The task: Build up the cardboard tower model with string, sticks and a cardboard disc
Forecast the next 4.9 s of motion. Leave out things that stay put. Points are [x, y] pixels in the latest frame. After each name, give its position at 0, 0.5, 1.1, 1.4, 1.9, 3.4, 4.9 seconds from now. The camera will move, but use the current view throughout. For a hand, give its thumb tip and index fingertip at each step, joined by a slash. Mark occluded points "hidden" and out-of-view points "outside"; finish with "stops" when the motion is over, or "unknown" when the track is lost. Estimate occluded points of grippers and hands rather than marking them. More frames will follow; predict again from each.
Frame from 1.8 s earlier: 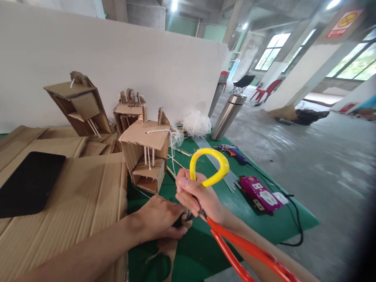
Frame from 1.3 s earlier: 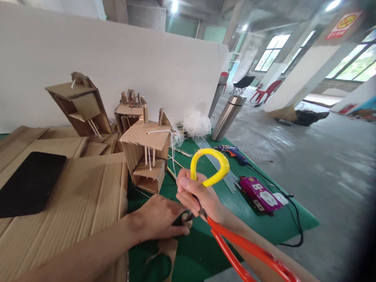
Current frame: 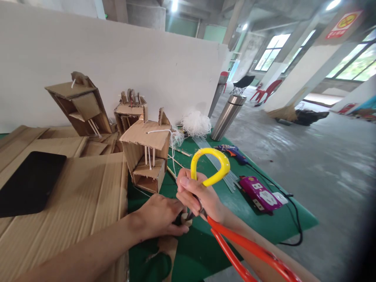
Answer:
scissors with yellow and red handles: [204, 213] [203, 213] [204, 214] [204, 214] [204, 214] [204, 214] [232, 172]
left hand: [184, 228]/[179, 219] [183, 229]/[179, 222] [186, 230]/[181, 219] [183, 231]/[182, 223] [182, 230]/[180, 222] [185, 233]/[181, 219] [185, 220]/[191, 221]
right hand: [179, 178]/[183, 191] [179, 177]/[183, 190] [179, 178]/[183, 191] [178, 178]/[183, 192] [178, 177]/[183, 191] [180, 177]/[184, 191] [232, 137]/[225, 151]

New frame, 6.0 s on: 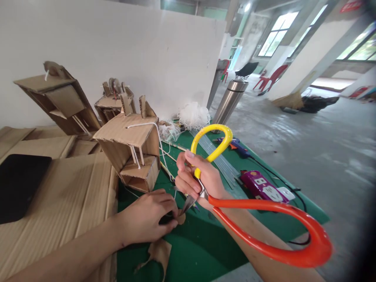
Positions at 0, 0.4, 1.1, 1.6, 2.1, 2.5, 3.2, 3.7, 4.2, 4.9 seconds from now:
scissors with yellow and red handles: [204, 193] [202, 194] [197, 203] stops
left hand: [173, 223]/[175, 222] [173, 222]/[175, 221] [171, 224]/[178, 223] [173, 224]/[178, 219] [174, 222]/[179, 216] [172, 222]/[179, 216] [172, 224]/[176, 217] [173, 224]/[177, 216] [175, 226]/[176, 214] [174, 225]/[177, 218]
right hand: [186, 150]/[185, 171] [183, 152]/[182, 173] [171, 168]/[174, 184] [171, 170]/[176, 186] stops

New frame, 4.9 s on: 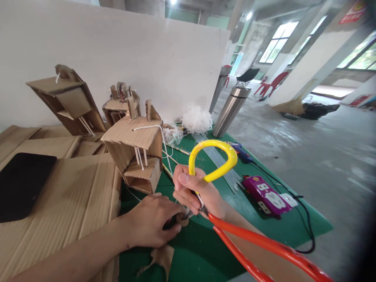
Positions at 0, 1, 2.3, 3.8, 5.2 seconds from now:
left hand: [177, 228]/[180, 221] [177, 233]/[180, 220] [181, 230]/[174, 221] [181, 236]/[173, 222] [182, 235]/[167, 226]

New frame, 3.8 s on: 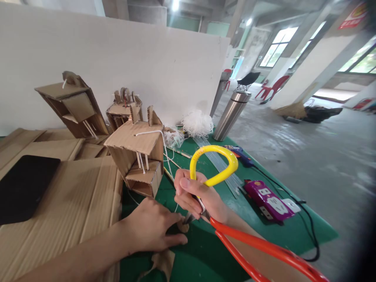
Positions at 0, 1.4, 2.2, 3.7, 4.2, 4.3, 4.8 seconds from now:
scissors with yellow and red handles: [205, 213] [206, 214] [206, 214] [225, 206] [243, 177] [239, 178] [229, 189]
small cardboard disc: [183, 226] [184, 225] [184, 226] [181, 219] [182, 206] stops
left hand: [182, 240]/[174, 226] [183, 240]/[168, 230] [183, 242]/[172, 226] [178, 227]/[177, 217] [178, 204]/[187, 197] [179, 204]/[184, 201] [178, 207]/[186, 206]
right hand: [179, 180]/[182, 194] [180, 180]/[182, 194] [179, 180]/[182, 194] [215, 171]/[210, 188] [268, 148]/[240, 153] [263, 150]/[232, 158] [227, 179]/[227, 184]

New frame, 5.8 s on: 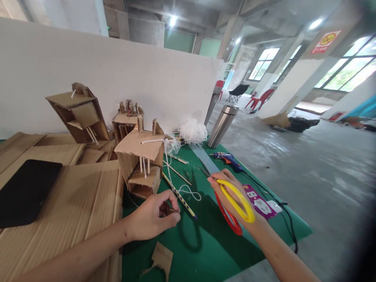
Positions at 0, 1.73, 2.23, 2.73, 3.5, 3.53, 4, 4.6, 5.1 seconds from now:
scissors with yellow and red handles: [218, 185] [199, 190] [199, 190] [199, 190] [203, 192] [203, 192] [205, 193] [236, 257] [226, 256]
small cardboard disc: [172, 211] [175, 209] [179, 209] [179, 208] [173, 210] [172, 210] [171, 220] [175, 227] [199, 237]
left hand: [180, 218]/[176, 214] [181, 217]/[176, 211] [183, 219]/[179, 205] [182, 220]/[180, 204] [174, 217]/[181, 209] [174, 218]/[181, 210] [173, 230]/[181, 220] [184, 237]/[186, 224] [208, 248]/[212, 240]
right hand: [211, 179]/[212, 186] outside/[214, 279] [195, 208]/[202, 202] [196, 206]/[205, 197] [206, 202]/[209, 188] [206, 202]/[209, 189] [197, 203]/[211, 185] [217, 252]/[205, 242] [207, 256]/[203, 250]

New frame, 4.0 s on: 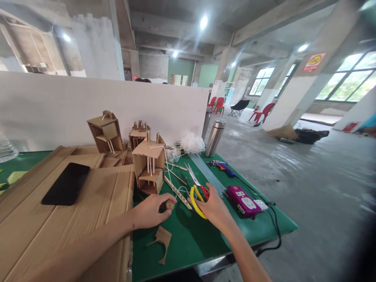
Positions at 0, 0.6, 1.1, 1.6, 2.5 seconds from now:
scissors with yellow and red handles: [198, 189] [214, 225] [207, 225] [200, 227] [200, 231]
small cardboard disc: [170, 204] [170, 199] [184, 200] [182, 196] [181, 193]
left hand: [171, 211]/[177, 205] [176, 205]/[178, 197] [189, 207]/[191, 201] [189, 202]/[191, 197] [184, 197]/[184, 179]
right hand: [191, 196]/[205, 184] [201, 223]/[196, 223] [194, 226]/[194, 229] [188, 226]/[189, 224] [185, 235]/[189, 231]

